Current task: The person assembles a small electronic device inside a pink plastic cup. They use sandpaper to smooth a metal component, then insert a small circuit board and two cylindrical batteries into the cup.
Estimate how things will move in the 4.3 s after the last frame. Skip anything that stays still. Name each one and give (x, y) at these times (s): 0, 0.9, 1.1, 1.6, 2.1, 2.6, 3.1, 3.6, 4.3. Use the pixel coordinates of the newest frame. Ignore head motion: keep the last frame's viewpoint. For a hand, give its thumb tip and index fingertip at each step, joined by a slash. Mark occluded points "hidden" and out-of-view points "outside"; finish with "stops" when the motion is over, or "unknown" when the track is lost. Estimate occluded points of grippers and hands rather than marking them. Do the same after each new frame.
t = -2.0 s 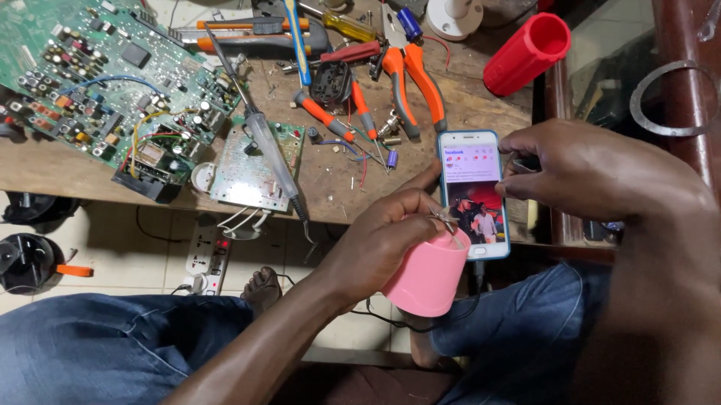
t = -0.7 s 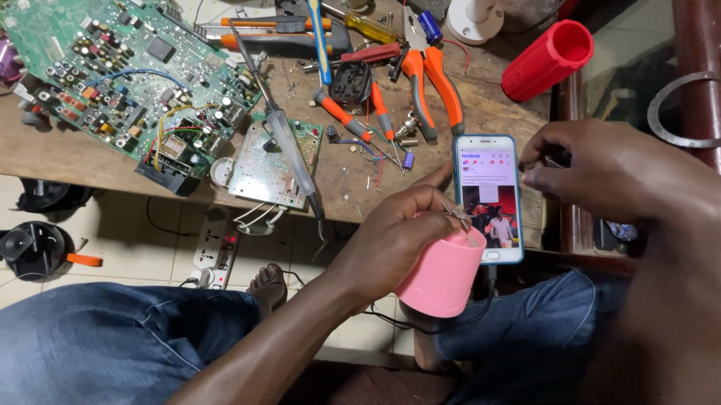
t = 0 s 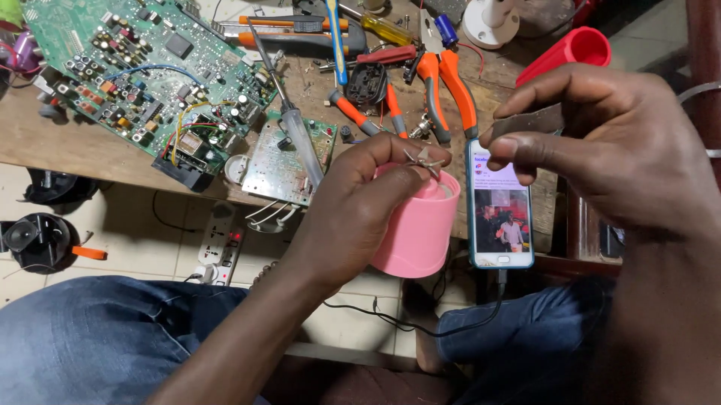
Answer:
pink plastic cup with motor and metal blades: (416, 225) (422, 215) (420, 213) (418, 209) (419, 211) (421, 213) (429, 222) (423, 215) (414, 211)
folded brown sandpaper with green backing: (527, 123) (496, 114) (489, 117) (478, 122) (483, 123) (480, 124) (491, 135) (492, 127) (489, 118)
left hand: (422, 174)/(439, 174) (429, 174)/(446, 159) (427, 170)/(442, 159) (418, 170)/(434, 162) (419, 170)/(433, 165) (423, 174)/(435, 170) (432, 186)/(446, 182) (424, 181)/(433, 178) (419, 170)/(425, 169)
right hand: (494, 148)/(505, 116) (461, 146)/(467, 134) (453, 149)/(459, 140) (443, 157)/(448, 149) (446, 154)/(453, 152) (444, 159)/(449, 154) (456, 173)/(464, 166) (452, 163)/(451, 151) (449, 152)/(444, 141)

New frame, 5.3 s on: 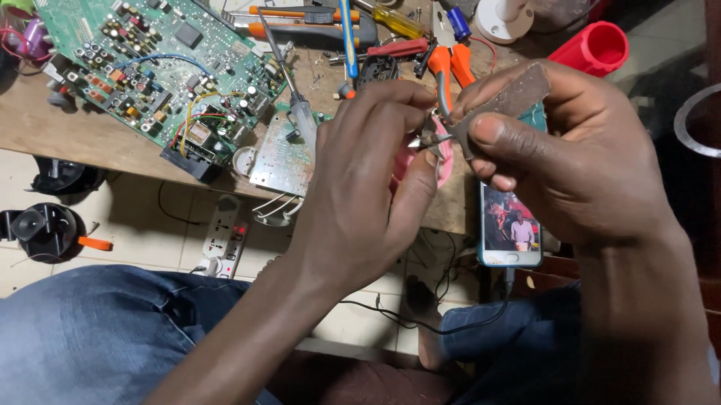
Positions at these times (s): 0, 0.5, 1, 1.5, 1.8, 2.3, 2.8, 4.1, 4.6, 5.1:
pink plastic cup with motor and metal blades: (426, 163) (437, 155) (437, 181) (439, 170) (449, 156) (436, 165) (433, 165) (429, 151) (431, 141) (424, 142)
folded brown sandpaper with green backing: (509, 100) (553, 95) (538, 93) (535, 81) (551, 68) (507, 85) (498, 91) (525, 77) (523, 84) (560, 70)
left hand: (424, 160)/(424, 132) (433, 141)/(444, 118) (407, 134)/(441, 113) (395, 134)/(433, 102) (439, 161)/(435, 83) (455, 166)/(429, 87) (458, 160)/(427, 83) (481, 186)/(435, 83) (480, 176)/(451, 95) (477, 171)/(434, 78)
right hand: (478, 125)/(476, 109) (527, 127)/(520, 103) (517, 110)/(514, 93) (511, 92)/(511, 79) (533, 64)/(530, 65) (512, 71)/(510, 83) (506, 76)/(501, 85) (493, 93)/(493, 88) (485, 105)/(493, 97) (513, 83)/(534, 83)

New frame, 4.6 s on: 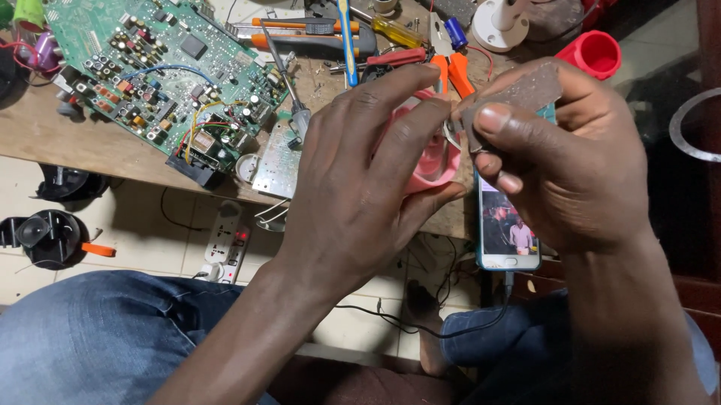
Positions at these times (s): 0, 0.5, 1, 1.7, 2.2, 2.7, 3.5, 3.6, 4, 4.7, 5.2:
pink plastic cup with motor and metal blades: (428, 150) (421, 150) (431, 184) (431, 187) (435, 191) (445, 205) (446, 179) (445, 178) (438, 174) (414, 154) (412, 152)
folded brown sandpaper with green backing: (516, 94) (552, 80) (564, 65) (631, 48) (622, 50) (575, 74) (560, 86) (562, 90) (515, 139) (530, 130) (515, 107)
left hand: (475, 183)/(446, 106) (473, 178)/(430, 89) (410, 116)/(433, 75) (423, 131)/(439, 103) (433, 139)/(437, 109) (459, 176)/(452, 122) (491, 225)/(452, 135) (489, 218)/(450, 131) (483, 212)/(446, 128) (457, 189)/(426, 110) (463, 181)/(425, 104)
right hand: (480, 114)/(487, 107) (507, 93)/(527, 93) (524, 88)/(531, 67) (589, 74)/(585, 62) (580, 74)/(581, 70) (532, 104)/(536, 86) (519, 118)/(531, 95) (518, 125)/(531, 107) (475, 154)/(481, 126) (485, 145)/(489, 126) (478, 131)/(490, 128)

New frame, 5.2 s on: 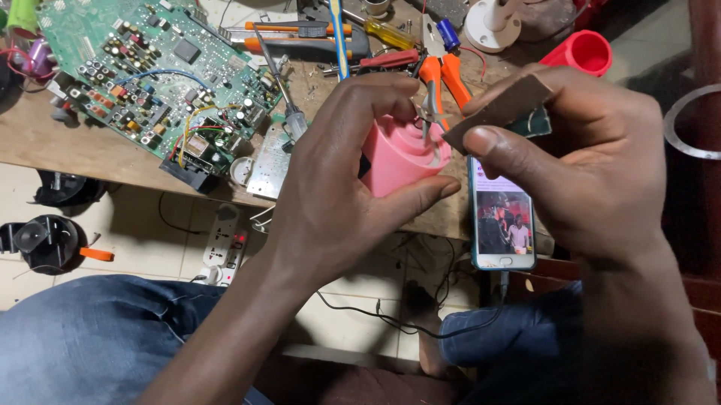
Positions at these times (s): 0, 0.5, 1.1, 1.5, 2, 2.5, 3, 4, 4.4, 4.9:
pink plastic cup with motor and metal blades: (403, 155) (361, 136) (325, 113) (346, 131) (360, 142) (360, 139) (365, 139) (346, 117) (335, 118) (329, 115)
folded brown sandpaper with green backing: (505, 109) (513, 86) (421, 89) hidden hidden hidden hidden (428, 94) stops
left hand: (455, 183)/(415, 107) (413, 128)/(350, 85) (262, 50)/(315, 62) (263, 66)/(343, 82) (297, 76)/(359, 101) (297, 75)/(355, 97) (306, 76)/(360, 91) (291, 65)/(341, 82) (333, 86)/(325, 100) (338, 94)/(299, 97)
right hand: (469, 133)/(481, 130) (488, 104)/(510, 53) (432, 115)/(429, 85) (355, 165)/(385, 87) (364, 151)/(387, 104) (366, 149)/(388, 103) (373, 144)/(382, 133) (403, 131)/(416, 126) (363, 159)/(381, 141) (375, 157)/(384, 149)

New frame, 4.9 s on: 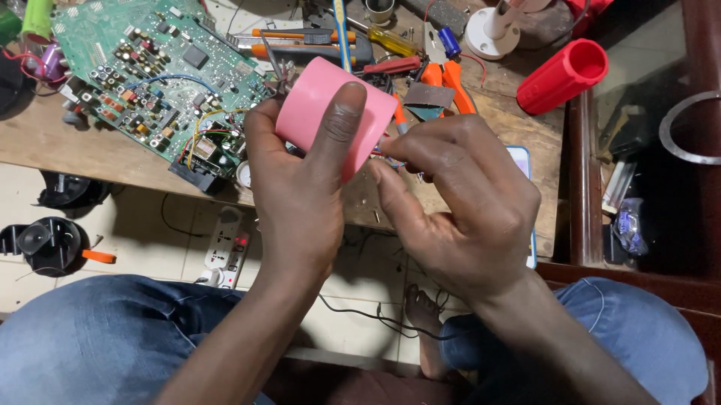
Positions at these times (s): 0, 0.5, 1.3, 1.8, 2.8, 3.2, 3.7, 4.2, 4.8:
pink plastic cup with motor and metal blades: (336, 118) (312, 98) (304, 88) (306, 88) (314, 98) (338, 111) (376, 133) (398, 124) (411, 140)
left hand: (346, 98)/(306, 101) (329, 82)/(274, 83) (318, 72)/(259, 66) (317, 73)/(262, 73) (304, 78)/(286, 93) (261, 67)/(333, 60) (296, 81)/(394, 86) (332, 83)/(407, 113) (409, 123)/(389, 148)
right hand: (382, 158)/(390, 151) (388, 155)/(401, 150) (390, 151)/(388, 148) (397, 148)/(404, 149) (407, 147)/(408, 158) (420, 139)/(416, 139) (409, 132)/(417, 116) (439, 111)/(450, 113) (459, 131)/(471, 101)

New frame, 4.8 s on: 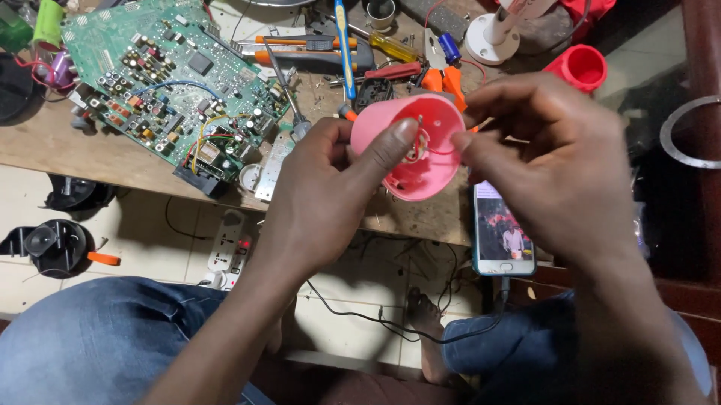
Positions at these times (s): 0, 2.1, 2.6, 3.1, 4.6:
pink plastic cup with motor and metal blades: (410, 144) outside outside outside (395, 142)
purple and green batteries wired to a small circuit board: (53, 48) (53, 48) (77, 8) outside (471, 125)
left hand: (407, 128)/(389, 152) outside outside unknown

